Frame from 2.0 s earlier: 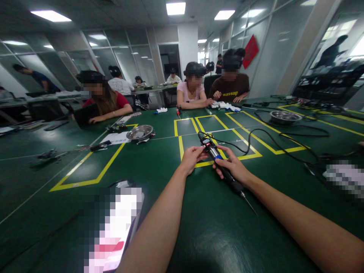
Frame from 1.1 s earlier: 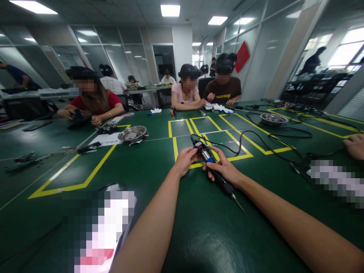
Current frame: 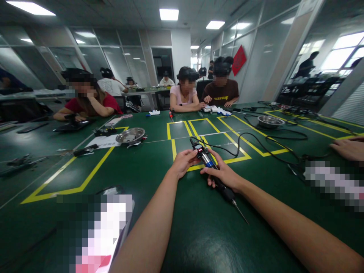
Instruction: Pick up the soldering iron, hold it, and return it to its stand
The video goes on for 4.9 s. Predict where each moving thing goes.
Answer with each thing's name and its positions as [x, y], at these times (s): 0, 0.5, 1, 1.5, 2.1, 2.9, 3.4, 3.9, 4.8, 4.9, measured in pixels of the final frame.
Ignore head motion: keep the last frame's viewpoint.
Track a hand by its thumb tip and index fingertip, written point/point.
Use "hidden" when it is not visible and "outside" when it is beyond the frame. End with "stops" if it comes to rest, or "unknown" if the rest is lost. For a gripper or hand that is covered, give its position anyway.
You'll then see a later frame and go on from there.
black corded soldering iron with blue band: [216, 173] [218, 172] [245, 145] [257, 140] [237, 151] [217, 169] stops
right hand: [206, 169]/[210, 149] [211, 164]/[210, 147] [238, 142]/[236, 131] [256, 143]/[249, 139] [227, 145]/[228, 133] [211, 163]/[210, 148] [213, 161]/[212, 147] [213, 162]/[211, 148] stops

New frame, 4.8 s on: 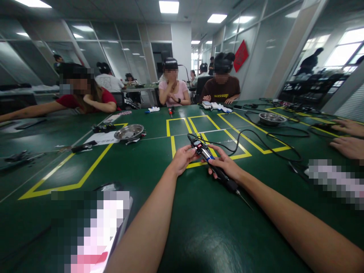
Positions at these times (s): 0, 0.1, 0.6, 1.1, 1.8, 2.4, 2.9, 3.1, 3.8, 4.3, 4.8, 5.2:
black corded soldering iron with blue band: [216, 168] [216, 168] [230, 160] [254, 136] [230, 152] [217, 168] [218, 167] [218, 167] [220, 167] [216, 165] [216, 169] [216, 170]
right hand: [210, 161]/[208, 146] [210, 162]/[208, 147] [219, 153]/[220, 142] [255, 138]/[246, 134] [221, 145]/[223, 134] [212, 160]/[211, 146] [213, 160]/[212, 146] [214, 160]/[212, 146] [216, 162]/[211, 147] [215, 155]/[208, 153] [211, 161]/[211, 146] [211, 156]/[208, 163]

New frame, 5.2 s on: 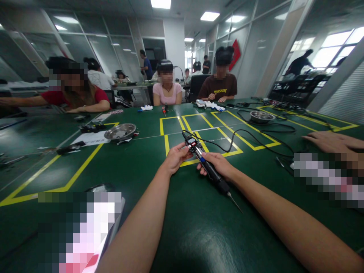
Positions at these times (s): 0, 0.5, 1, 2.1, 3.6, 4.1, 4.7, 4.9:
black corded soldering iron with blue band: [209, 167] [210, 168] [209, 165] [244, 136] [207, 165] stops
right hand: [203, 154]/[200, 161] [202, 166]/[202, 145] [202, 161]/[203, 144] [245, 138]/[236, 134] [200, 156]/[202, 142] [204, 158]/[203, 144] stops

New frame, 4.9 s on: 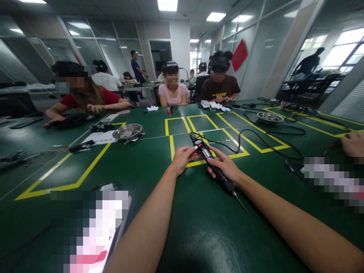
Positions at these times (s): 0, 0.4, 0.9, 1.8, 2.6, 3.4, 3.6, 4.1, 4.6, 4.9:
black corded soldering iron with blue band: [215, 168] [217, 168] [216, 168] [251, 139] [215, 164] stops
right hand: [209, 160]/[208, 147] [213, 159]/[210, 146] [211, 159]/[207, 147] [251, 143]/[247, 139] [208, 155]/[207, 145] [211, 159]/[210, 147] stops

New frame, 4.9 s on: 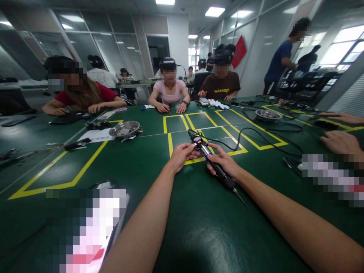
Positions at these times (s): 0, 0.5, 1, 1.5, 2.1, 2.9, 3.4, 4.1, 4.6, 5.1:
black corded soldering iron with blue band: [214, 164] [230, 152] [250, 137] [253, 143] [215, 164] [216, 164] [215, 165] [217, 166] [219, 161] [252, 129]
right hand: [210, 157]/[207, 145] [221, 146]/[223, 137] [253, 138]/[247, 133] [241, 140]/[241, 136] [211, 157]/[210, 144] [211, 156]/[212, 143] [211, 158]/[211, 144] [213, 159]/[211, 144] [214, 153]/[218, 139] [249, 135]/[250, 131]

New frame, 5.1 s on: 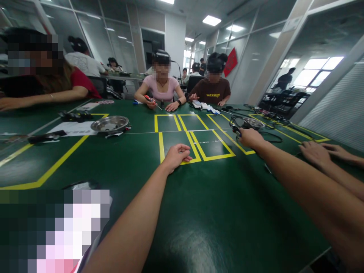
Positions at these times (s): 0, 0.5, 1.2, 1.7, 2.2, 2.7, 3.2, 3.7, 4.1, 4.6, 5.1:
black corded soldering iron with blue band: [242, 135] [241, 142] [226, 146] [203, 166] [206, 166] stops
right hand: [239, 140]/[239, 137] [241, 145]/[238, 142] [218, 144]/[218, 141] [199, 159]/[197, 149] [203, 159]/[201, 146] [205, 158]/[202, 145] [204, 160]/[201, 146] [205, 156]/[201, 146] [204, 157]/[196, 154] [202, 159]/[196, 152] [201, 157]/[199, 153]

